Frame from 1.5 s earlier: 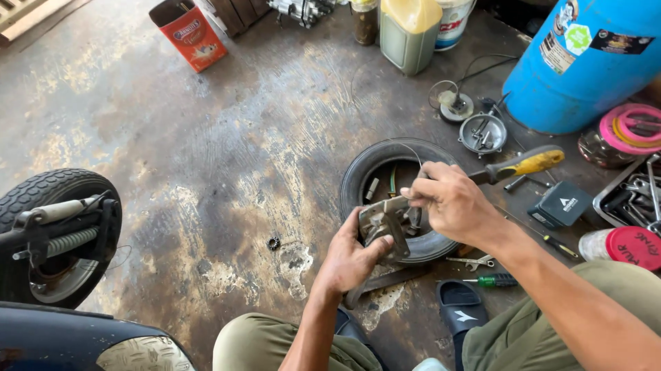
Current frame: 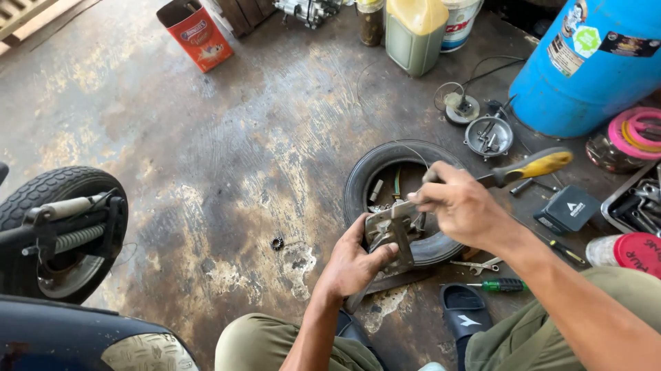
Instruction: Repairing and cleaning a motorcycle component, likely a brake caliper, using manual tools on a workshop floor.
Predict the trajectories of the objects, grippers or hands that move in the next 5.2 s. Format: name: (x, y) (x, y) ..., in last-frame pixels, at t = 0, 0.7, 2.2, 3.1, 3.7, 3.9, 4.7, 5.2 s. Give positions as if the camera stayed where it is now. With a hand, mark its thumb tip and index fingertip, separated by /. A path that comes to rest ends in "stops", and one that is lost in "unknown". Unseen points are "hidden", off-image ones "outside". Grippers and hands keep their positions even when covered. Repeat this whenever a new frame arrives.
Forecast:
grey metal motorcycle component with lever arm: (390, 232) (393, 235) (367, 222) (356, 204) (380, 215) (383, 214) (382, 231) (358, 209)
flat metal file with yellow-black handle: (490, 178) (461, 183) (442, 217) (419, 203) (458, 184) (465, 181) (432, 190) (404, 209)
left hand: (400, 250)/(389, 223) (406, 249)/(393, 220) (362, 212)/(354, 205) (345, 203)/(326, 194) (328, 191)/(349, 188) (339, 202)/(361, 192) (388, 211)/(372, 213) (360, 194)/(351, 209)
right hand: (416, 206)/(424, 211) (392, 212)/(403, 217) (424, 191)/(422, 209) (389, 229)/(410, 207) (427, 210)/(432, 193) (442, 202)/(433, 186) (413, 204)/(408, 180) (403, 219)/(400, 212)

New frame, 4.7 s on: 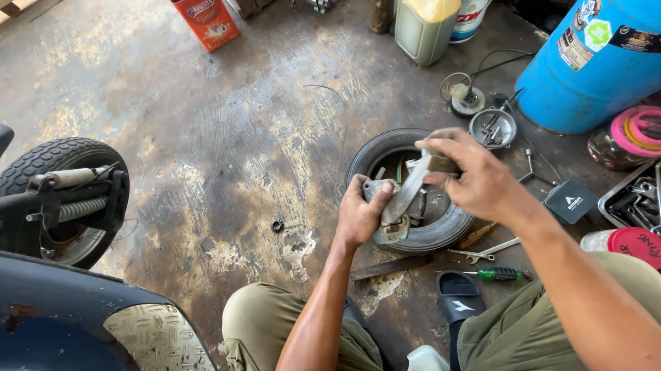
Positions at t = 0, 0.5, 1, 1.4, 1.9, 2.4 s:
grey metal motorcycle component with lever arm: (393, 206) (371, 186) (356, 179) (350, 179) (343, 168) (330, 161)
flat metal file with yellow-black handle: (446, 166) (417, 185) (456, 211) (437, 198) (438, 188) (418, 160)
left hand: (400, 188)/(383, 191) (373, 171)/(363, 186) (359, 171)/(346, 180) (356, 169)/(328, 174) (358, 168)/(337, 166) (338, 157)/(325, 155)
right hand: (427, 178)/(424, 156) (415, 194)/(412, 189) (410, 194)/(405, 187) (430, 154)/(421, 171) (424, 194)/(429, 198) (423, 191)/(422, 145)

